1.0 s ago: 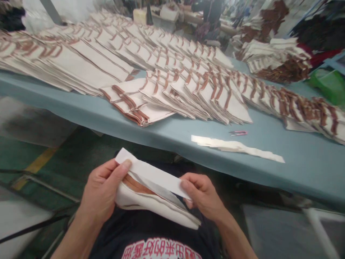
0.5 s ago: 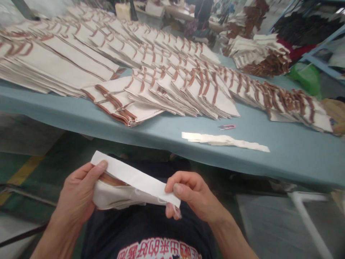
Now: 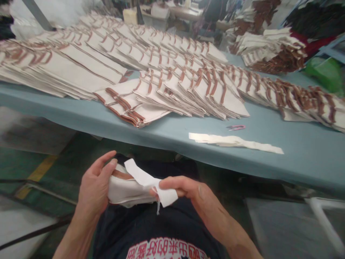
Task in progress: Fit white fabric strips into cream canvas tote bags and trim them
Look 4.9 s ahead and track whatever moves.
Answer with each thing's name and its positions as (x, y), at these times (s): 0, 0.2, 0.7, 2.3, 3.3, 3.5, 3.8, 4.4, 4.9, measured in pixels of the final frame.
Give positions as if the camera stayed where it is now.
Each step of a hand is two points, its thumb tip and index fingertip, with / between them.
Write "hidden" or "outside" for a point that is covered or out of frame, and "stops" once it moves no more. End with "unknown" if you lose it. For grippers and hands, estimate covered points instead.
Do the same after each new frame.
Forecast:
cream canvas bag with brown trim: (129, 191) (133, 199) (138, 184) (139, 197) (136, 196) (135, 195) (136, 198) (135, 194) (137, 197)
white fabric strip: (150, 183) (149, 188) (156, 184) (154, 183) (148, 185) (149, 186) (147, 187) stops
left hand: (122, 161)/(117, 155) (133, 179)/(131, 169) (152, 187)/(159, 184) unknown
right hand: (193, 184)/(159, 188) (193, 178)/(162, 170) (184, 194)/(158, 176) (156, 180)/(157, 184) (151, 182)/(155, 192) (149, 183)/(156, 193) (147, 184)/(156, 193) (147, 184)/(156, 194) (145, 186)/(156, 196)

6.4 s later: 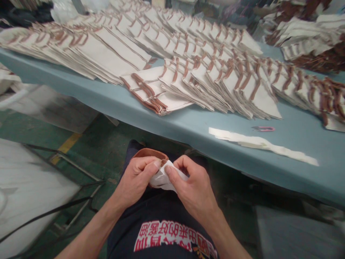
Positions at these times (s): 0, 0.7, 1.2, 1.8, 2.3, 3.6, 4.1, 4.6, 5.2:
cream canvas bag with brown trim: (158, 175) (157, 171) (153, 165) (149, 165) (152, 179) (169, 195) (176, 197) (168, 189) (169, 192)
white fabric strip: (169, 170) (169, 170) (166, 178) (170, 194) (167, 189) (168, 194) (171, 195) (171, 199) (168, 203)
left hand: (163, 161)/(155, 181) (162, 170)/(165, 175) (158, 171)/(165, 178) (155, 176)/(163, 184) (158, 168)/(165, 173) (156, 171)/(169, 172) (160, 178)/(176, 174) (159, 166)/(161, 180) (170, 178)/(158, 190)
right hand: (168, 167)/(175, 178) (168, 166)/(175, 176) (165, 167)/(175, 180) (164, 171)/(169, 182) (165, 163)/(168, 173) (170, 171)/(179, 179) (172, 172)/(178, 178) (179, 181)/(183, 188) (175, 181)/(180, 189)

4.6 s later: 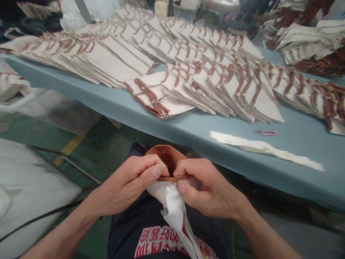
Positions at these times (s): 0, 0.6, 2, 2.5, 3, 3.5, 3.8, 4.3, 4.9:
cream canvas bag with brown trim: (170, 193) (171, 195) (181, 214) (180, 216) (179, 213) (184, 213) (185, 214) (181, 216) (167, 193)
white fabric strip: (172, 204) (170, 207) (171, 215) (168, 211) (171, 209) (173, 214) (174, 217) (172, 218) (169, 218)
left hand: (161, 169)/(162, 184) (172, 182)/(160, 194) (169, 191)/(160, 206) (166, 189)/(159, 200) (168, 187)/(166, 196) (168, 191)/(163, 203) (169, 192)/(162, 205) (168, 190)/(162, 204) (166, 188)/(149, 203)
right hand: (181, 185)/(185, 192) (177, 185)/(182, 193) (173, 184)/(175, 198) (172, 181)/(170, 195) (174, 176)/(176, 188) (176, 179)/(181, 190) (170, 181)/(187, 198) (172, 188)/(181, 202) (171, 187)/(179, 193)

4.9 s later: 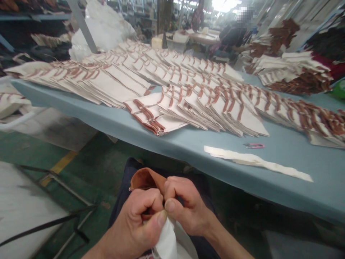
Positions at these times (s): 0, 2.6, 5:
cream canvas bag with brown trim: (164, 212) (183, 186) outside
right hand: (168, 206)/(176, 212) (209, 173)/(207, 178) unknown

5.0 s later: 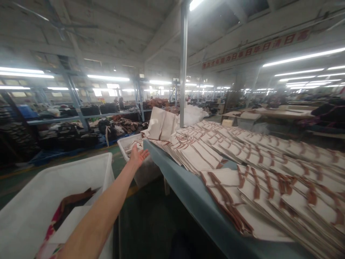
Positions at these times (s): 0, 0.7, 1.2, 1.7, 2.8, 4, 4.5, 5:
cream canvas bag with brown trim: (161, 124) (157, 137) stops
small stack of cream canvas bags: (237, 201) (237, 201) (237, 201) (237, 201) (235, 194) (228, 208) (224, 203) (217, 192)
left hand: (154, 140)/(156, 140) (204, 224)/(204, 231) (215, 204)/(215, 208) (222, 211)/(219, 211) (238, 209)/(238, 219) (225, 228)/(223, 236) (214, 203)/(214, 205) (202, 186)/(205, 189)

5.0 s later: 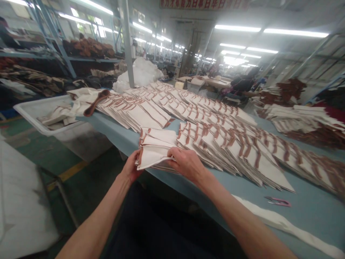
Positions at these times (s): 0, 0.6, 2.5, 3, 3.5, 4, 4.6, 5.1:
cream canvas bag with brown trim: (162, 166) (182, 173) (206, 232) (204, 239) (186, 243) outside stops
small stack of cream canvas bags: (157, 147) (156, 148) (166, 153) stops
left hand: (144, 146)/(148, 148) (180, 170)/(179, 164) (171, 210)/(177, 192) (189, 233)/(194, 237) (185, 245)/outside (187, 245)/outside (182, 248)/outside (182, 248)/outside

